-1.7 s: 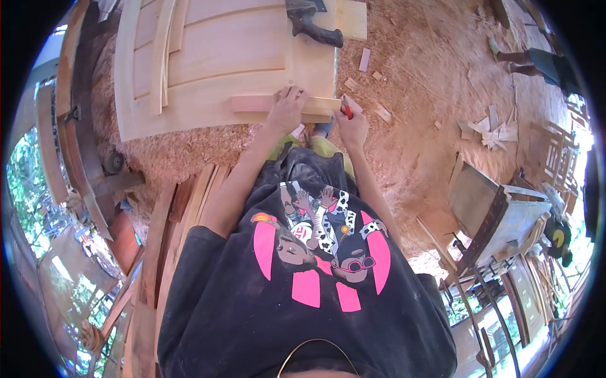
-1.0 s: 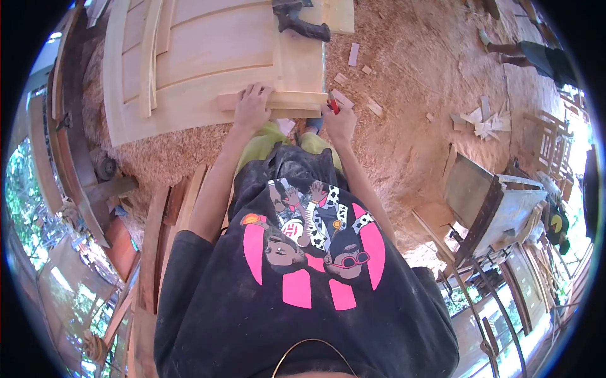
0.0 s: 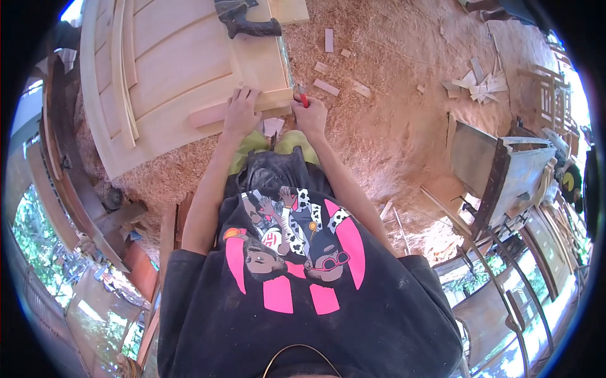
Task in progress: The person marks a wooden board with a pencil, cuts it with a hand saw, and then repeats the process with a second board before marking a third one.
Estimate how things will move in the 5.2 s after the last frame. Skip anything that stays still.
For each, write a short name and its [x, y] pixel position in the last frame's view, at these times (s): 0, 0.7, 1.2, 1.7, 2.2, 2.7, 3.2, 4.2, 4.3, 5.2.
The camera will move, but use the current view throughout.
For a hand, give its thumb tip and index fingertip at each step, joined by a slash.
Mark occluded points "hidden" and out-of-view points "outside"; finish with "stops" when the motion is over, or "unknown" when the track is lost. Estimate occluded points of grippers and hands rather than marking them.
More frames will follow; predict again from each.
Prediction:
red pencil: [304, 99] [299, 98] [335, 81] [209, 97] [224, 102] [210, 93] [208, 51] [205, 60] stops
short pinkish board: [218, 113] [218, 112] [220, 113] [226, 109] [229, 109] [223, 111] [223, 109] [264, 85] [269, 82] [283, 87]
short yellowish wood block: [267, 100] [255, 102] [263, 104] [261, 103] [266, 109] [258, 107] [261, 102] [190, 106] [192, 98] [192, 98]
left hand: [257, 111]/[259, 92] [281, 108]/[281, 86] [287, 108]/[281, 90] [289, 101]/[285, 98] [291, 97]/[287, 90] [285, 102]/[283, 93] [291, 104]/[287, 89] [221, 96]/[206, 78] [241, 99]/[225, 78] [257, 106]/[258, 87]
right hand: [293, 102]/[297, 98] [291, 99]/[296, 100] [326, 91]/[325, 82] [207, 108]/[200, 95] [219, 115]/[222, 113] [207, 108]/[211, 107] [201, 56]/[192, 55] [316, 78]/[311, 62] [321, 79]/[318, 67] [317, 69]/[317, 67]

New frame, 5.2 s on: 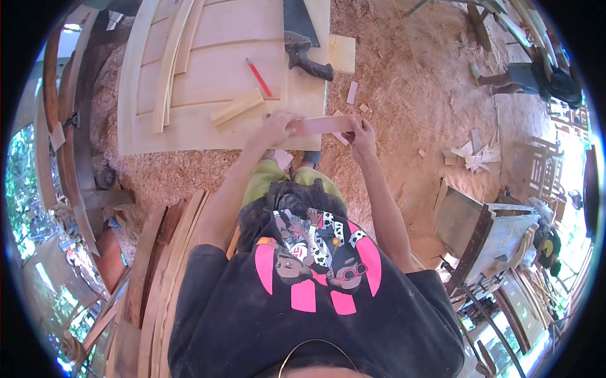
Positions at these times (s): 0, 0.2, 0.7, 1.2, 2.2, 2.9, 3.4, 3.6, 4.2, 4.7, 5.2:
hand saw with dark handle: [299, 36] [299, 36] [299, 36] [299, 38] [367, 191] [340, 201] [337, 195] stops
left hand: [293, 136]/[299, 119] [283, 136]/[284, 115] [292, 136]/[293, 114] [310, 139]/[311, 120] [309, 141]/[318, 124] [328, 125]/[317, 123] stops
right hand: [352, 119]/[351, 117] [359, 126]/[357, 124] [359, 129]/[355, 128] [303, 71]/[314, 51] [357, 234]/[366, 220] [329, 239]/[347, 220] [330, 239]/[347, 221] [329, 241]/[343, 224] stops

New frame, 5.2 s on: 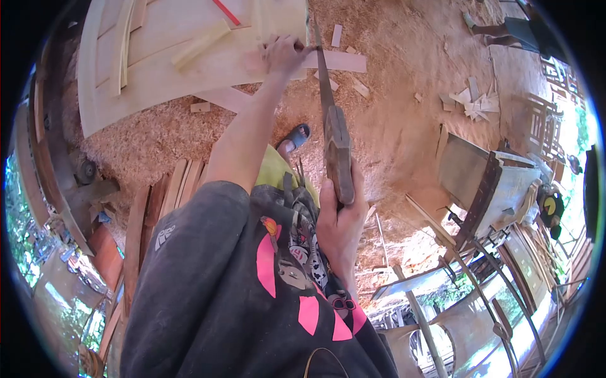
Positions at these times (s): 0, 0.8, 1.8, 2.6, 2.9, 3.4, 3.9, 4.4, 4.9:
hand saw with dark handle: [331, 113] [331, 95] [325, 60] [336, 119] [326, 48] [323, 50] [323, 52] [322, 51] [324, 68]
right hand: [328, 184]/[354, 154] [328, 155]/[346, 135] [320, 97]/[332, 87] [335, 187]/[358, 157] [325, 83]/[340, 75] [316, 78]/[333, 71] [316, 86]/[330, 80] [318, 80]/[332, 71] [321, 108]/[336, 98]

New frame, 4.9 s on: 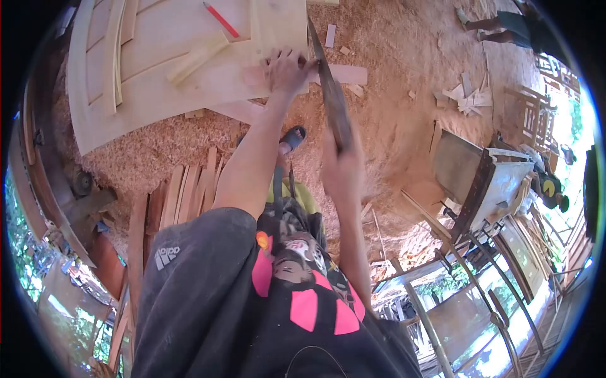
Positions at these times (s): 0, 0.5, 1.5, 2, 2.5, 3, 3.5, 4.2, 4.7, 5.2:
hand saw with dark handle: [330, 93] [340, 118] [338, 121] [342, 148] [351, 170] [354, 191] [352, 188] [334, 115] [349, 165] [360, 218]
short pinkish board: [307, 75] [308, 74] [308, 76] [309, 76] [308, 76] [308, 76] [309, 76] [307, 76] [287, 74] [297, 78]
left hand: [316, 60]/[301, 61] [317, 62]/[302, 64] [317, 64]/[302, 66] [318, 66]/[301, 66] [316, 66]/[301, 66] [317, 64]/[302, 64] [317, 64]/[300, 65] [317, 62]/[299, 65] [317, 64]/[301, 65] [308, 87]/[307, 65]
right hand: [329, 134]/[342, 121] [339, 174]/[357, 147] [337, 176]/[354, 153] [339, 216]/[362, 187] [354, 243]/[372, 212] [353, 257]/[373, 224] [351, 262]/[374, 230] [330, 162]/[344, 145] [352, 198]/[352, 194] [362, 221]/[362, 220]

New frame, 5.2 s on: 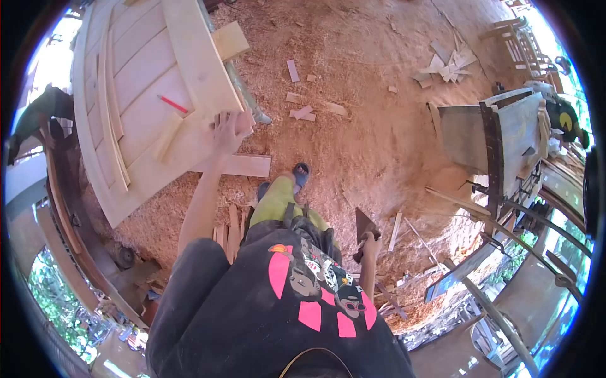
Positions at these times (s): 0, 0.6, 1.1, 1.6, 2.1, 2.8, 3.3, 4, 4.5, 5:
hand saw with dark handle: [365, 229] [377, 177] hidden hidden hidden hidden [397, 115] hidden hidden hidden
short pinkish board: [237, 125] [308, 130] [303, 121] [307, 105] [291, 79] [324, 19] [204, 75] [176, 43] [183, 48] [183, 48]
long pale wood strip: [107, 118] [107, 118] [107, 118] [107, 118] [107, 118] [107, 118] [107, 118] [107, 118] [107, 118] [94, 80]
left hand: [249, 128]/[239, 111] [312, 132]/[309, 122] [311, 120]/[311, 117] [314, 104]/[313, 100] [296, 72]/[286, 67] [334, 18]/[322, 11] [220, 61]/[205, 67] [190, 42]/[170, 52] [127, 114]/[113, 125] [110, 145]/[112, 148]
right hand: [368, 230]/[369, 230] [382, 187]/[385, 193] [360, 172]/[363, 176] [332, 122]/[336, 121] [331, 122]/[336, 121] [389, 151]/[390, 154] [406, 122]/[406, 125] [373, 85]/[378, 88] [349, 63]/[354, 67] [342, 49]/[347, 52]

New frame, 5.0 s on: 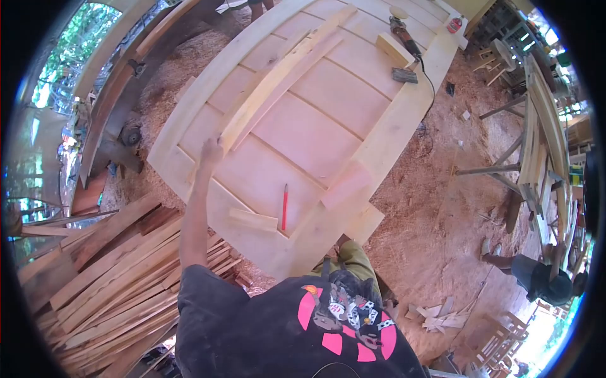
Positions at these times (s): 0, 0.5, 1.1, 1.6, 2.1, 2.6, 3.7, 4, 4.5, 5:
hand saw with dark handle: hidden hidden hidden hidden hidden [384, 301] [344, 248] [314, 212] [302, 184] [308, 170]
short yellowish wood block: [253, 220] [253, 220] [253, 220] [253, 220] [253, 220] [253, 220] [253, 220] [253, 220] [249, 205] [402, 76]
long pale wood strip: [279, 74] [272, 115] stops
long pinkish board: [289, 83] [289, 83] [262, 104] [251, 109] [245, 91] [275, 182] [289, 188] [289, 188] [289, 188] [273, 145]
left hand: [220, 136]/[218, 135] [266, 171]/[270, 164] [240, 138]/[235, 129] [227, 139]/[220, 128] [193, 136]/[189, 124] [265, 260]/[272, 249] [236, 204]/[227, 190] [249, 207]/[243, 194] [252, 206]/[245, 195] [305, 192]/[294, 178]
right hand: [389, 299]/[389, 299] [389, 294]/[391, 295] [385, 288]/[384, 290] [381, 291]/[381, 294] [383, 298]/[382, 301] [390, 312]/[388, 314] [325, 297]/[337, 287] [309, 265]/[310, 248] [289, 240]/[298, 215] [399, 99]/[411, 85]

